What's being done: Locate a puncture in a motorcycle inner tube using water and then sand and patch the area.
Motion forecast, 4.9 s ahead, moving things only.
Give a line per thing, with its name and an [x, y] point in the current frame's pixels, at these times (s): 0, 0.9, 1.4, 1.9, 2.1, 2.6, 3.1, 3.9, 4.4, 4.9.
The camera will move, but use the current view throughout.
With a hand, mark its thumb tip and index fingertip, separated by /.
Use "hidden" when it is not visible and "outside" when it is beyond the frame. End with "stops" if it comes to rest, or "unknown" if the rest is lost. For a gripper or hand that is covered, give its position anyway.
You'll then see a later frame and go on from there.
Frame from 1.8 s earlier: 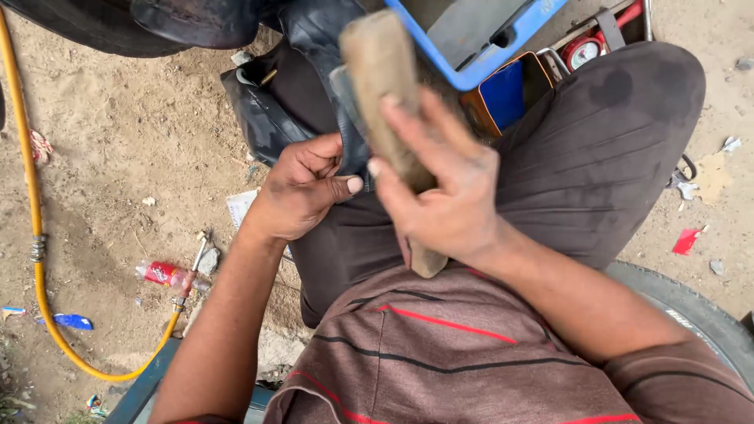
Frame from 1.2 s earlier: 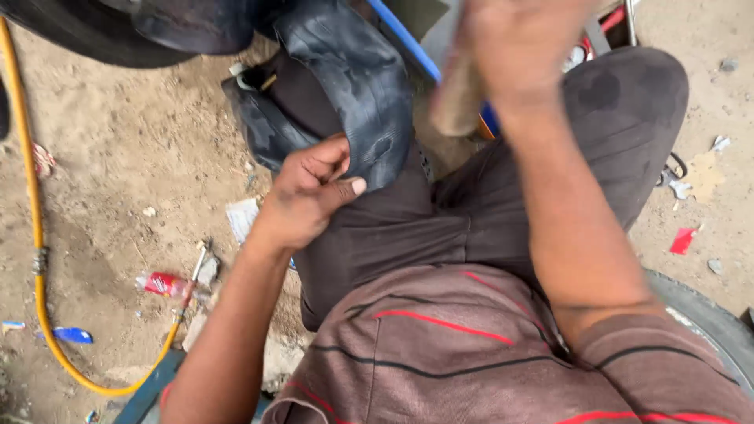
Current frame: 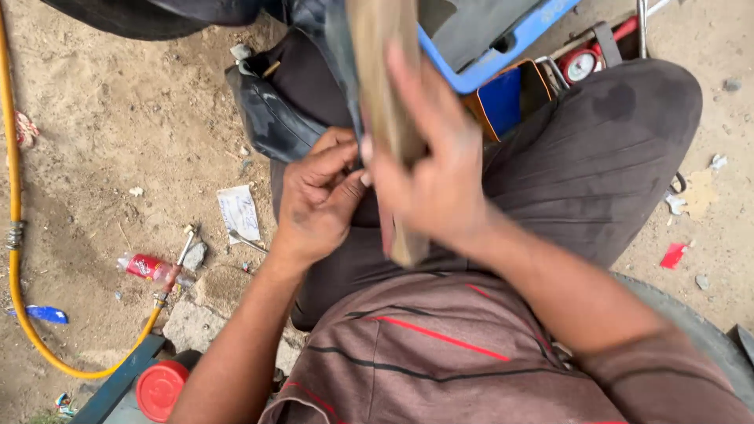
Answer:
wooden block with red sandpaper: [391, 118] [428, 42] [454, 65] [380, 126] [447, 48] [402, 137] [393, 65] [400, 60] [456, 27] [417, 91]
black rubber inner tube: [330, 77] [345, 79] [347, 72] [319, 78] [348, 78] [334, 72] [329, 74] [334, 66] [349, 78] [344, 77]
left hand: [362, 170]/[366, 150] [370, 174]/[371, 141] [365, 169]/[363, 129] [361, 167]/[364, 127] [363, 167]/[359, 119] [368, 174]/[364, 122] [366, 178]/[367, 127] [364, 176]/[366, 132] [362, 180]/[362, 125] [362, 175]/[364, 117]
right hand: [392, 73]/outside [411, 32]/outside outside [381, 87]/[403, 13] [416, 85]/[454, 10] outside [412, 64]/[406, 16] [381, 100]/[410, 20] outside [412, 69]/[437, 16]

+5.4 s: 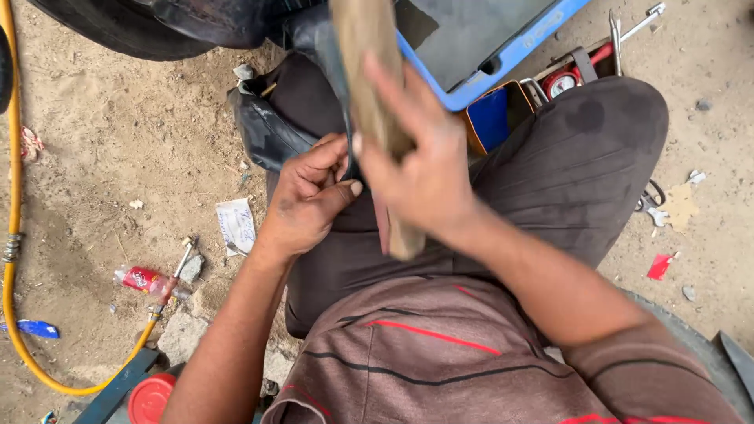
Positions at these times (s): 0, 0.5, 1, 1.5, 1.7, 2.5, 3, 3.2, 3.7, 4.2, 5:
wooden block with red sandpaper: [379, 118] [464, 67] [476, 66] [394, 156] [448, 49] [460, 49] [430, 146] [476, 80] [657, 168] [656, 78] [642, 90]
black rubber inner tube: [324, 88] [356, 92] [351, 83] [323, 86] [349, 94] [349, 93] [330, 100] [328, 94] [301, 90] [316, 91] [309, 91]
left hand: [362, 190]/[369, 145] [372, 178]/[368, 149] [373, 177]/[360, 174] [371, 183]/[351, 182] [374, 181]/[353, 179] [369, 191]/[377, 151] [353, 184]/[357, 135] [346, 188]/[352, 134] [311, 189]/[318, 139] [320, 184]/[327, 131] [318, 181]/[325, 129]
right hand: [385, 99]/[397, 37] [438, 67]/[460, 4] [453, 68]/[472, 29] [484, 40]/[502, 20] [476, 55]/[498, 22] [462, 4]/[480, 5] [452, 148]/[453, 71] [485, 95]/[467, 9] [642, 178]/[656, 109] [642, 70]/[682, 0] [645, 63]/[694, 21]

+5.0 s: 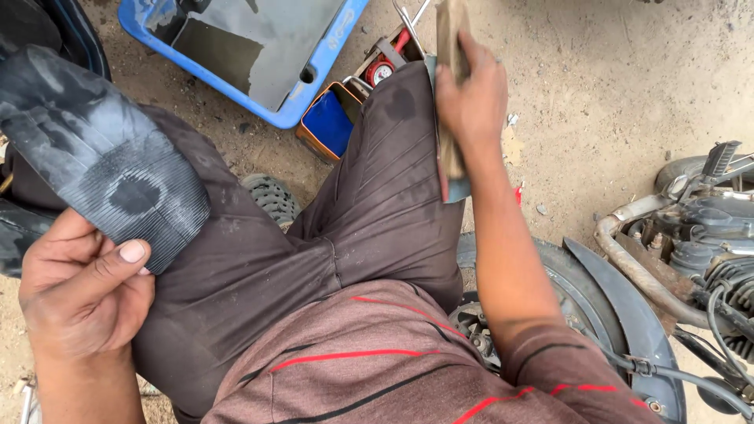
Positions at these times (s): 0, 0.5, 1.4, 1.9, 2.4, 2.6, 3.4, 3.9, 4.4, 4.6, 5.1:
wooden block with red sandpaper: [450, 92] [458, 126] [205, 147] [197, 95] [263, 147] [195, 113] [222, 102] [228, 157] [192, 176] [256, 98] [227, 184]
black rubber inner tube: [94, 147] [104, 136] [133, 145] [136, 142] [154, 139] [133, 130] [149, 133] [142, 138] [125, 147] [164, 134] [134, 121]
left hand: [136, 245]/[134, 184] [175, 227]/[161, 174] [216, 239]/[211, 210] [207, 234]/[204, 214] [203, 233]/[199, 227] [205, 226]/[190, 229] [201, 213]/[183, 217] [200, 224]/[191, 219] [207, 222]/[197, 208] [210, 218]/[194, 198] [201, 218]/[183, 187]
right hand: [444, 69]/[467, 33] [449, 109]/[479, 59] [194, 97]/[210, 78] [185, 131]/[182, 68] [221, 33]/[253, 38] [168, 72]/[195, 70] [202, 68]/[226, 54] [201, 82]/[207, 50] [160, 115]/[169, 65] [234, 56]/[254, 31] [182, 20]/[212, 17]

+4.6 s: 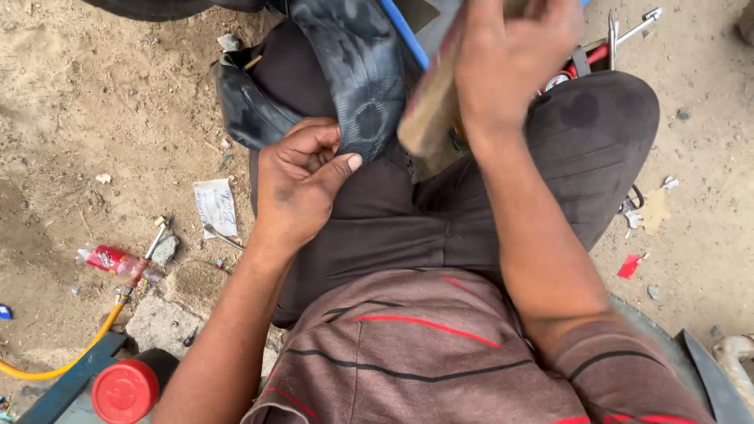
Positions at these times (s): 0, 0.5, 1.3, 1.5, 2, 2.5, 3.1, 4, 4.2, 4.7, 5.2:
wooden block with red sandpaper: [454, 59] [394, 135] [365, 165] [415, 41] [430, 79] [365, 143] [425, 39] [488, 75] [401, 79] [437, 45] [440, 85]
black rubber inner tube: [348, 71] [332, 53] [328, 49] [340, 74] [341, 72] [304, 78] [340, 70] [333, 72] [336, 71] [345, 69] [344, 70]
left hand: [356, 160]/[351, 138] [351, 157]/[349, 125] [349, 165]/[345, 123] [349, 164]/[348, 122] [343, 164]/[342, 120] [347, 174]/[350, 127] [345, 172]/[347, 123] [363, 161]/[362, 127] [360, 170]/[351, 157] [367, 158]/[361, 145] [366, 160]/[371, 127]
right hand: [454, 11]/outside outside [390, 46]/[410, 5] [428, 0]/outside [409, 44]/outside [355, 99]/[371, 38] outside [480, 31]/outside [380, 48]/outside [438, 35]/[450, 20] [436, 50]/outside

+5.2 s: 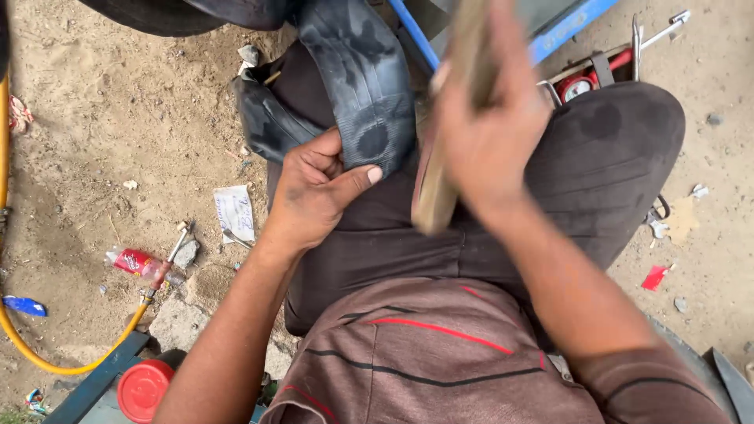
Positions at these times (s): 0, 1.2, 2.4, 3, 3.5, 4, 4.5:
wooden block with red sandpaper: [454, 100] [432, 121] [460, 90] [450, 48] [419, 128] [398, 113] [442, 70]
black rubber inner tube: [359, 85] [351, 92] [353, 87] [355, 81] [341, 80] [342, 86] [355, 81]
left hand: [381, 173]/[386, 140] [367, 177]/[374, 147] [365, 180]/[373, 145] [371, 174]/[354, 176] [367, 173]/[365, 169] [369, 174]/[358, 171] [372, 176]/[379, 157]
right hand: [450, 66]/[485, 12] outside [492, 13]/[510, 2] [440, 25]/[460, 14] [432, 45]/outside [398, 46]/[421, 28] [429, 39]/[456, 7]

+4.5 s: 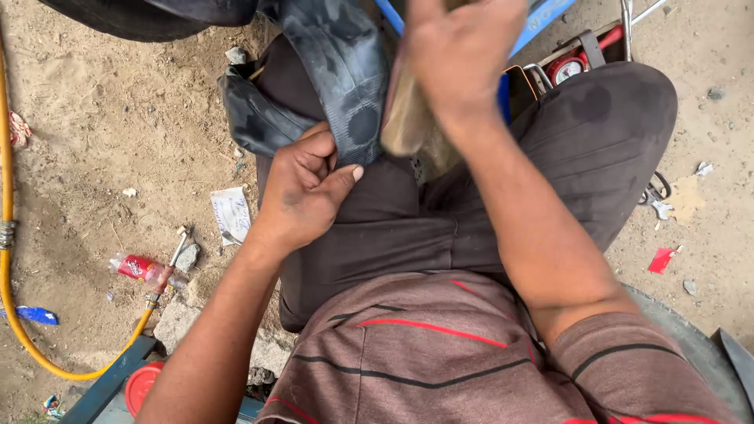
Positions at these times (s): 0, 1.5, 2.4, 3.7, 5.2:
wooden block with red sandpaper: [418, 59] [392, 47] [462, 66] [362, 100] [339, 110]
black rubber inner tube: [336, 77] [329, 74] [338, 89] [307, 88] [313, 146]
left hand: [359, 171]/[364, 152] [360, 175]/[374, 150] [360, 179]/[365, 139] [348, 184]/[347, 166] [334, 207]/[344, 178]
right hand: [403, 28]/outside [369, 50]/outside [436, 53]/[452, 8] [350, 76]/[364, 23] [313, 94]/[258, 50]

